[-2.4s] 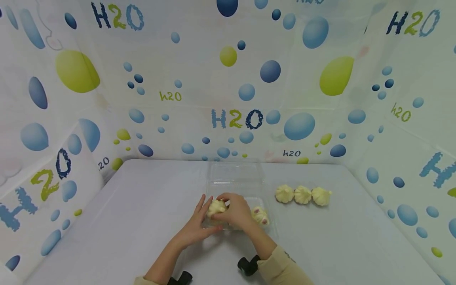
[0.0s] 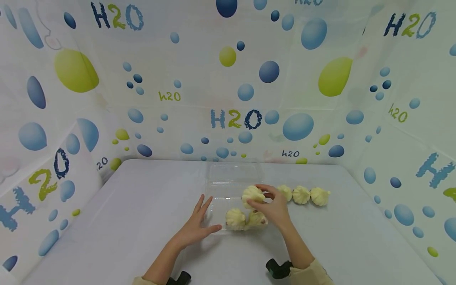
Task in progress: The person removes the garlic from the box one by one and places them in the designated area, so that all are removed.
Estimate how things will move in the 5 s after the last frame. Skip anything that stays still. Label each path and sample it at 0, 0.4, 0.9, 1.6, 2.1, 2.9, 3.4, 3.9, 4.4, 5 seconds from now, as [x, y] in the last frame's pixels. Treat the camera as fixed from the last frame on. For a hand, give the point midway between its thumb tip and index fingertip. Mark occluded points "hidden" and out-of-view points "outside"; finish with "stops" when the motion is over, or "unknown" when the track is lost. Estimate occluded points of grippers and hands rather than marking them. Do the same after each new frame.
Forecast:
cream garlic bulb: [252, 197] [268, 196] [279, 196] [286, 199] [289, 204] [286, 212] stops
right hand: [246, 194] [261, 193] [273, 193] [281, 195] [283, 199] [281, 208] [280, 208] [283, 205] [286, 200] [289, 194]

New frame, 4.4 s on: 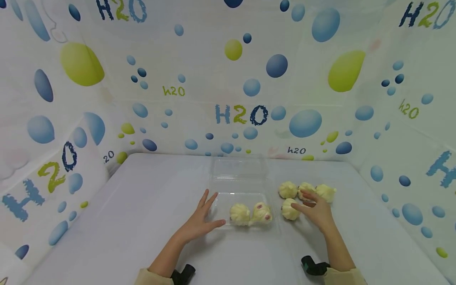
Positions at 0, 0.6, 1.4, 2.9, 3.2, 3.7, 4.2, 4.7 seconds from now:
right hand: [291, 197] [294, 191] [286, 188] [250, 190] [245, 192] [238, 197] [231, 202] [228, 207]

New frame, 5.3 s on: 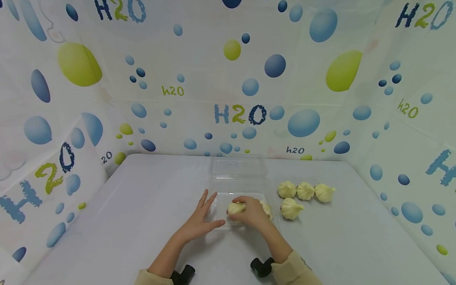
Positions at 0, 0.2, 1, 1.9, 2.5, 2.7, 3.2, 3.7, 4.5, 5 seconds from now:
cream garlic bulb: [237, 211] [237, 211] [236, 209] [240, 201] [250, 198] [252, 197] [261, 194] [270, 190] [286, 187] [297, 186]
right hand: [226, 209] [226, 210] [224, 208] [230, 200] [240, 198] [244, 196] [252, 193] [262, 189] [278, 184] [290, 182]

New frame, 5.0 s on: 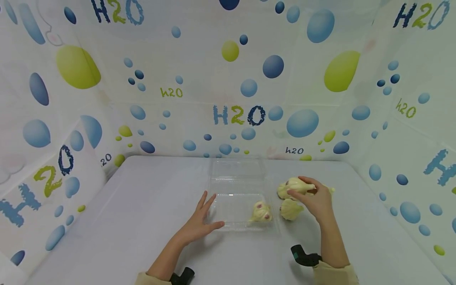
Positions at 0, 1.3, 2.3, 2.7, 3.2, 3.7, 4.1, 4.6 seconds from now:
cream garlic bulb: [296, 187] [313, 194] [310, 205] stops
right hand: [288, 183] [305, 190] [302, 201] [301, 202] [302, 202] [302, 199] [305, 197] [308, 192]

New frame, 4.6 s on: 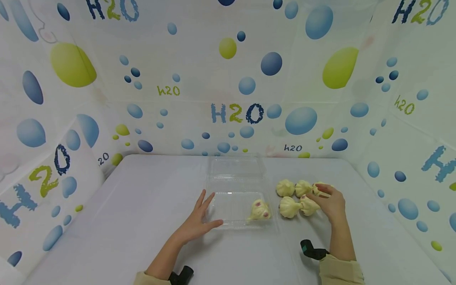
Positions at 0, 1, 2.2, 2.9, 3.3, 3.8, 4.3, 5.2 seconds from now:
garlic bulb with red spots: [259, 210] [259, 210] [259, 210] [259, 210] [256, 209] [250, 209] [250, 207] [254, 199]
right hand: [306, 190] [301, 180] [265, 190] [250, 203] [246, 208] [241, 209] [242, 209] [248, 199]

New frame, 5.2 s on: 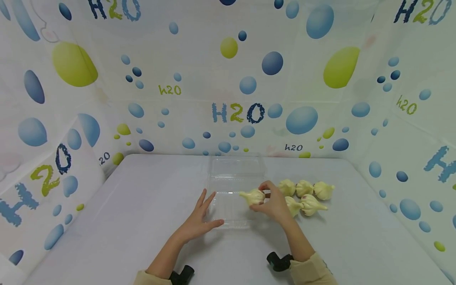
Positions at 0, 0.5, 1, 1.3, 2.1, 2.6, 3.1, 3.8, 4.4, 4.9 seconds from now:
garlic bulb with red spots: [255, 199] [259, 195] [265, 192] [270, 191] [290, 188] [297, 187] [307, 188] [324, 187] [333, 190] [338, 197]
right hand: [249, 199] [254, 196] [259, 194] [264, 192] [282, 186] [289, 186] [300, 185] [318, 182] [327, 185] [334, 192]

